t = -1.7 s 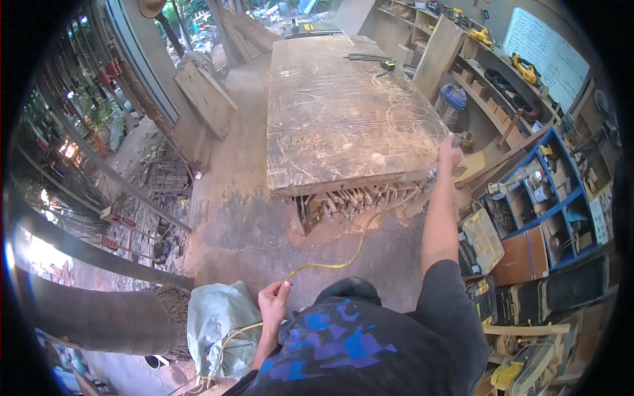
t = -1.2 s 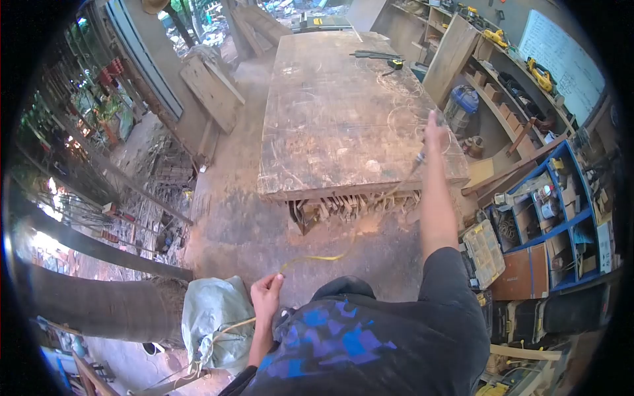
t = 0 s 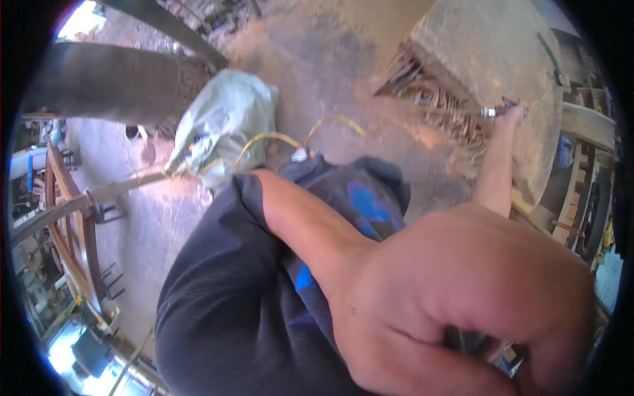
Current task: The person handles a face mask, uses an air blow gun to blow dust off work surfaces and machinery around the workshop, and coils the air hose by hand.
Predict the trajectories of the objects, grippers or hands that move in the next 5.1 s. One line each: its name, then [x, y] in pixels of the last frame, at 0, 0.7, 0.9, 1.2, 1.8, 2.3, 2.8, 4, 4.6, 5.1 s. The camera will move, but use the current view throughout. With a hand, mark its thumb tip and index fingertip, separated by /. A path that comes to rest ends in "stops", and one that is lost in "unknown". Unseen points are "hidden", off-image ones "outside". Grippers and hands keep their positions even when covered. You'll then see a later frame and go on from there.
metal air blow gun: [509, 106] [491, 63] [478, 57] [459, 51] [453, 54] [399, 50] hidden hidden hidden hidden
yellow coiled air hose: [305, 142] [310, 61] [310, 88] [297, 91] [287, 95] [277, 102] [164, 158] stops
black and white face mask: hidden hidden hidden hidden [277, 260] [252, 192] [216, 148] [240, 120] [248, 107] [245, 109]
left hand: outside [300, 230]/[301, 231] [307, 239]/[309, 234] [308, 230]/[305, 229] [273, 264]/[279, 263] [243, 197]/[252, 192] [203, 154]/[217, 147] [219, 98]/[213, 101] [227, 127]/[227, 132] [241, 122]/[231, 142]
right hand: [523, 107]/[511, 106] [511, 66]/[494, 55] [498, 55]/[480, 48] [477, 42]/[463, 47] [462, 43]/[456, 49] [406, 36]/[405, 42] [229, 143]/[216, 129] [230, 97]/[222, 95] [263, 79]/[261, 78] [234, 76]/[236, 75]

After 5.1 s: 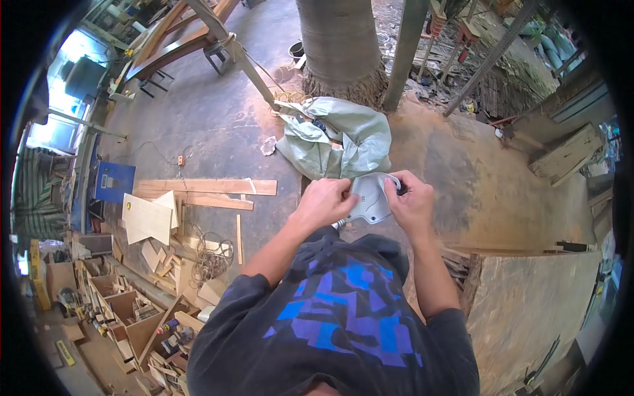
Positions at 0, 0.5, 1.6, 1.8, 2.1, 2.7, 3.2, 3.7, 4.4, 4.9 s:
metal air blow gun: hidden hidden hidden hidden hidden hidden [283, 187] [230, 261] [156, 390] outside
yellow coiled air hose: [288, 98] [288, 98] [288, 98] [288, 98] [291, 95] [286, 103] [263, 154] [241, 148] [243, 157] [192, 161]
black and white face mask: [371, 198] [332, 329] hidden hidden hidden hidden hidden hidden hidden hidden
left hand: [360, 200]/[341, 195] [193, 366]/[205, 354] unknown
right hand: [392, 180]/[393, 179] [467, 342]/[457, 334] unknown

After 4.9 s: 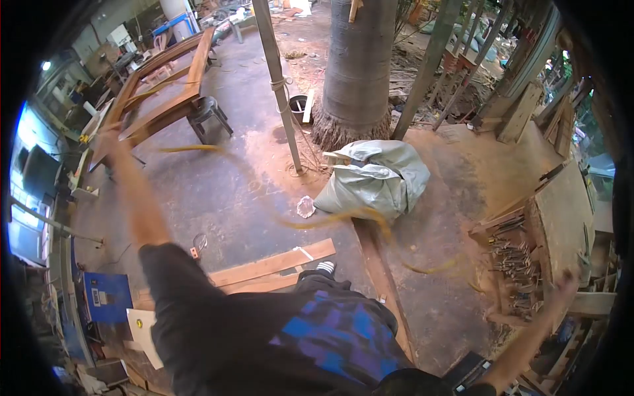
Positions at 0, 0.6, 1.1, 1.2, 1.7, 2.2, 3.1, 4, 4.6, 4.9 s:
metal air blow gun: [580, 269] [506, 267] outside outside [435, 387] [446, 320] [469, 354] [465, 393] [483, 388] [508, 364]
yellow coiled air hose: [332, 217] [346, 276] [437, 319] [433, 325] [392, 311] [398, 259] [424, 273] [447, 326] [479, 337] [503, 326]
left hand: [119, 129]/[117, 132] [235, 263]/[244, 265] [393, 279]/[392, 287] [398, 274]/[398, 282] [411, 267]/[417, 276] [414, 235]/[419, 242] [444, 232]/[445, 236] [462, 297]/[457, 295] [511, 334]/[508, 340] [535, 322]/[530, 323]
right hand: [567, 267]/[565, 262] [509, 264]/[509, 255] outside/[517, 395] outside [443, 394]/[441, 386] [451, 326]/[450, 320] [473, 358]/[471, 353] outside/[466, 393] [483, 392]/[484, 388] [508, 367]/[509, 363]

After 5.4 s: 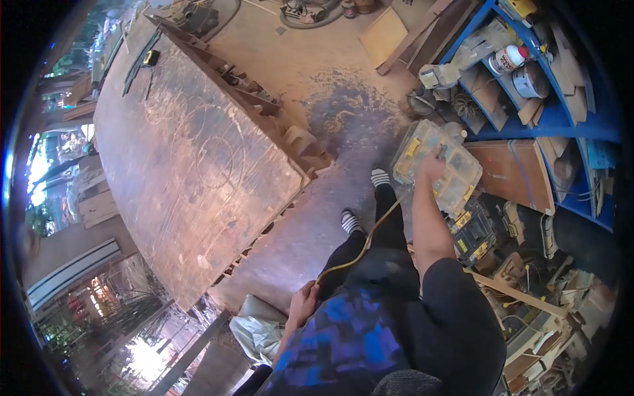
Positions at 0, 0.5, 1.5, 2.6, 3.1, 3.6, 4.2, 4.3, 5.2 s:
metal air blow gun: [436, 158] [425, 115] [385, 103] [351, 31] [358, 26] [385, 0] outside outside outside
yellow coiled air hose: [343, 265] [361, 216] [358, 209] [347, 121] [335, 98] [345, 66] [335, 58] [335, 55] [318, 32]
left hand: [315, 284]/[318, 285] [333, 241]/[336, 245] [333, 227]/[336, 229] [319, 161]/[323, 176] [312, 132]/[313, 148] [321, 97]/[323, 109] [309, 91]/[312, 101] [309, 91]/[311, 102] [304, 53]/[311, 68]
right hand: [438, 146]/[437, 156] [427, 108]/[424, 120] [380, 96]/[380, 108] [344, 28]/[346, 38] [358, 15]/[354, 25] outside/[378, 7] outside outside outside

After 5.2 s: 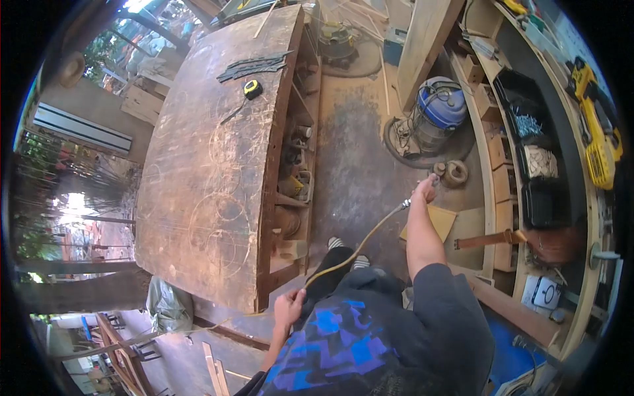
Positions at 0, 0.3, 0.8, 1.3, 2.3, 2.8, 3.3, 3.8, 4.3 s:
metal air blow gun: [434, 179] [411, 159] [411, 117] [407, 101] [405, 124] [394, 105] [403, 94] [396, 94] [396, 94]
yellow coiled air hose: [337, 266] [334, 246] [342, 176] [359, 143] [369, 154] [356, 136] [354, 126] [348, 130] [352, 133]
left hand: [302, 291]/[300, 295] [293, 257]/[293, 267] [322, 207]/[323, 219] [343, 164]/[343, 178] [347, 168]/[346, 183] [339, 160]/[340, 176] [340, 153]/[341, 168] stops
right hand: [432, 174]/[418, 185] [415, 151]/[403, 162] [413, 110]/[404, 119] [404, 93]/[404, 108] [405, 119]/[400, 126] [394, 99]/[388, 105] [402, 87]/[393, 97] [395, 87]/[387, 98] [397, 88]/[388, 100]

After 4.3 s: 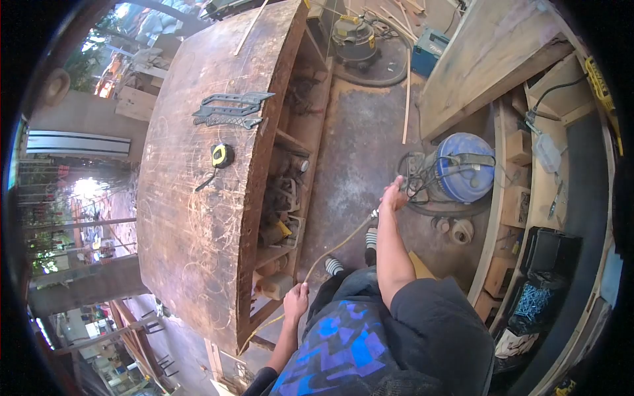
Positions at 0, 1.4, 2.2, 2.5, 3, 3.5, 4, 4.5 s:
metal air blow gun: [400, 185] [414, 200] [383, 175] [328, 181] [308, 311] [227, 289] [179, 304] [174, 324]
yellow coiled air hose: [324, 254] [336, 252] [318, 258] [286, 287] [245, 356] [210, 358] [182, 349] [172, 351]
left hand: [304, 283]/[305, 293] [309, 281]/[309, 292] [297, 286]/[300, 295] [281, 314]/[287, 318] [253, 369]/[247, 365] [212, 374]/[210, 375] [187, 359]/[186, 359] [181, 360]/[181, 360]
right hand: [404, 177]/[389, 190] [417, 191]/[404, 199] [381, 166]/[372, 181] [318, 177]/[321, 186] [319, 311]/[301, 304] [220, 283]/[223, 285] [173, 301]/[181, 302] [169, 322]/[175, 323]

